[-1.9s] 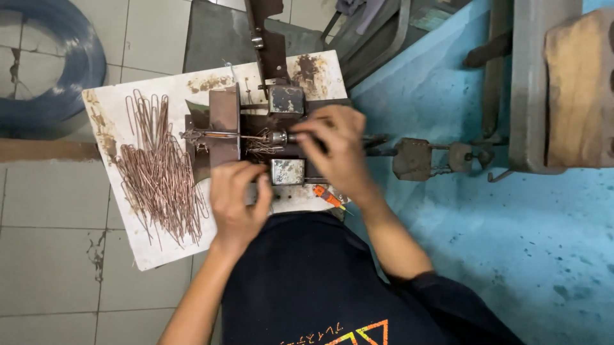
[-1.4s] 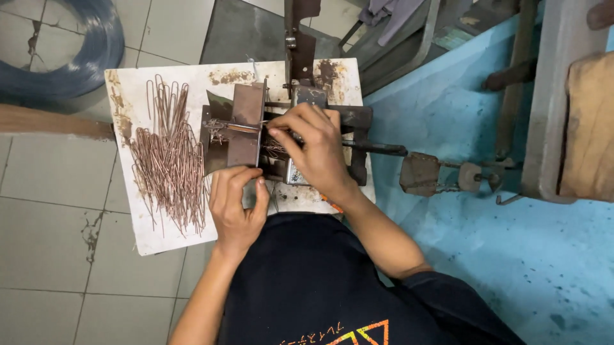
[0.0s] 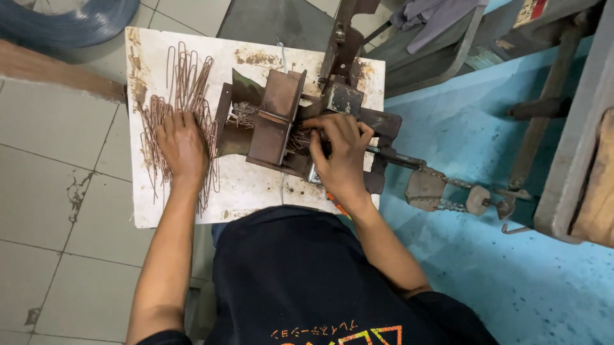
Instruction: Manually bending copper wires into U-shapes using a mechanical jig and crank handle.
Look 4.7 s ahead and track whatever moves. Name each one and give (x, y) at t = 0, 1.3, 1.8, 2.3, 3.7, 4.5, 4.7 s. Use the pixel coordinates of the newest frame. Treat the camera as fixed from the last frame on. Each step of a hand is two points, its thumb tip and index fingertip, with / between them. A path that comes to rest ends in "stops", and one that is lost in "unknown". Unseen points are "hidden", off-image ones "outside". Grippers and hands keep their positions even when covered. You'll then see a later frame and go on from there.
U-shaped copper wire: hidden (173, 40) (288, 102) (285, 123) (294, 124) (287, 121) (294, 122)
left hand: (192, 123)/(190, 119) (151, 41)/(150, 35) (269, 103)/(270, 101) (268, 130)/(271, 121) (291, 164)/(295, 125) (301, 150)/(296, 126) (283, 150)/(302, 124)
right hand: (316, 132)/(306, 127) (316, 131)/(310, 124) (320, 121)/(310, 99) (324, 141)/(312, 131) (320, 144)/(325, 124) (284, 207)/(294, 181) (347, 174)/(347, 161)

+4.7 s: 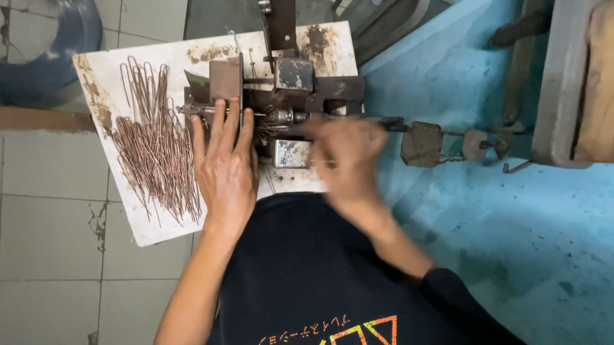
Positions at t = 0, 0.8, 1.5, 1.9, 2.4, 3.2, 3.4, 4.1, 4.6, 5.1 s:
black metal crank handle with shaft: (386, 122) (372, 120) (369, 119) (369, 117) (389, 138) (409, 130) (414, 129) (416, 128) (404, 89) (365, 108)
hinged steel clamp lever with handle: (280, 19) (280, 19) (280, 19) (280, 19) (280, 19) (280, 19) (280, 19) outside (310, 92) (292, 142)
U-shaped copper wire: (242, 112) (237, 111) (230, 110) (222, 111) (220, 109) (224, 111) (209, 110) stops
left hand: (240, 143)/(250, 112) (241, 139)/(250, 116) (233, 143)/(251, 120) (214, 153)/(236, 100) (230, 137)/(223, 101) (255, 127)/(231, 86) (308, 105)/(296, 108) outside (391, 98)/(363, 123) (329, 211)/(316, 215)
right hand: (311, 152)/(307, 139) (391, 109)/(377, 115) (394, 112)/(379, 117) (386, 113)/(376, 120) (390, 169)/(393, 161) (459, 161)/(441, 107) (446, 158)/(439, 132) (439, 141)/(452, 139) (435, 60)/(446, 50) (357, 76)/(354, 75)

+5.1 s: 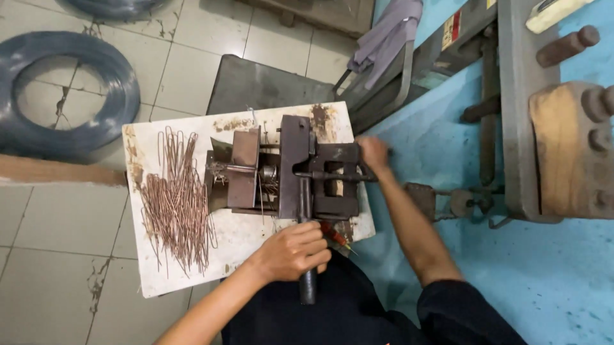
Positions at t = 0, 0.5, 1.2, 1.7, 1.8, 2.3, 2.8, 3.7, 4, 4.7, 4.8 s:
black metal crank handle with shaft: (366, 171) (388, 208) (366, 188) (394, 174) (390, 152) (369, 204) (392, 155) (394, 177) (372, 156) (394, 190) (396, 174)
left hand: (333, 255)/(322, 259) (335, 258)/(320, 259) (326, 254)/(313, 259) (331, 252)/(317, 259) (331, 253)/(316, 260) (327, 256)/(309, 261) (332, 257)/(314, 263) stops
right hand: (357, 144)/(354, 143) (419, 260)/(415, 245) (361, 209)/(358, 202) (437, 159)/(438, 166) (419, 107)/(426, 120) (367, 249)/(370, 250) (421, 110)/(427, 123) (436, 182)/(439, 172) (375, 123)/(379, 121) (445, 221)/(439, 209) (439, 172)/(442, 169)

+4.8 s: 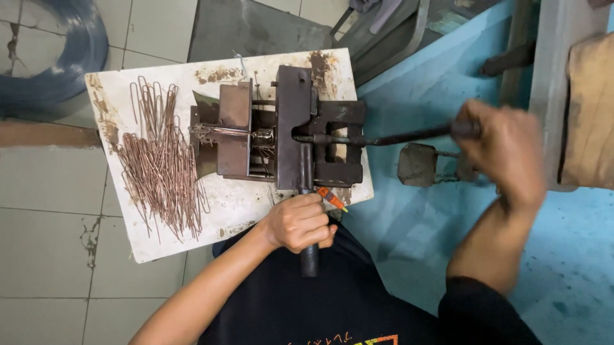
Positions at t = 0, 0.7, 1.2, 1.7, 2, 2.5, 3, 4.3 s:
black metal crank handle with shaft: (408, 136) (376, 123) (371, 148) (360, 140) (377, 143) (373, 143) (377, 148) (377, 148)
hinged steel clamp lever with handle: (301, 163) (303, 167) (301, 164) (323, 93) (289, 8) stops
U-shaped copper wire: (231, 132) (231, 132) (231, 132) (231, 132) (231, 132) (231, 132) (235, 133) (267, 142)
left hand: (337, 224)/(318, 231) (332, 226)/(319, 234) (317, 223)/(306, 224) (375, 116)/(340, 134) (398, 125)/(390, 128) (358, 203)/(353, 201) (311, 204)/(312, 200) (268, 146)/(263, 135)
right hand: (456, 134)/(461, 132) (377, 93)/(378, 92) (360, 173)/(361, 143) (373, 134)/(362, 134) (399, 135)/(381, 135) (355, 131)/(356, 125) (265, 143)/(269, 140) (274, 142)/(273, 141)

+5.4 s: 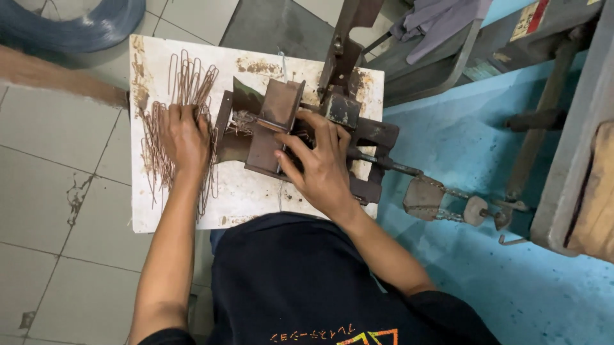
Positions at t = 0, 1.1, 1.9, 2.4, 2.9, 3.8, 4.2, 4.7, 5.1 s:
black metal crank handle with shaft: (393, 166) (393, 166) (393, 166) (393, 166) (393, 166) (393, 166) (393, 166) (393, 166) (404, 173)
U-shaped copper wire: hidden (250, 89) (292, 135) (282, 132) (270, 125) (304, 139) (284, 132) (287, 132) (291, 134)
left hand: (198, 117)/(195, 109) (248, 108)/(247, 95) (252, 145)/(263, 126) (260, 152)/(279, 131) (238, 156)/(258, 136) (287, 172)/(298, 138) (284, 169)/(293, 141) (287, 159)/(297, 138) (287, 157)/(299, 138)
right hand: (275, 154)/(279, 139) (280, 150)/(285, 114) (336, 153)/(329, 153) (314, 145)/(305, 144) (295, 141)/(296, 136) (321, 164)/(331, 145) (300, 193)/(307, 183) (300, 213)/(302, 189) (416, 169)/(418, 155)

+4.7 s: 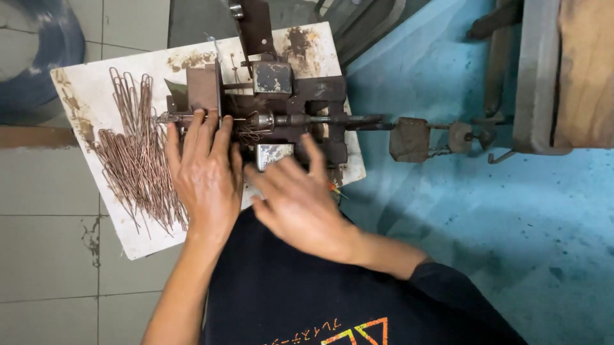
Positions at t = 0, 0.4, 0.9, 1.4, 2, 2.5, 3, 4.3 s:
U-shaped copper wire: (217, 119) (220, 119) (216, 116) (217, 118) (205, 117) stops
left hand: (228, 146)/(230, 122) (222, 144)/(232, 121) (233, 168)/(234, 121) (214, 144)/(231, 123) (217, 140)/(234, 122) (216, 143)/(231, 111) (217, 139)/(228, 116) (206, 141)/(215, 97)
right hand: (255, 198)/(249, 172) (374, 115)/(376, 99) (371, 112)/(358, 112) (372, 114)/(358, 113) (379, 116)/(369, 117) (374, 113)/(362, 115) (377, 111)/(364, 113) (348, 146)/(355, 117)

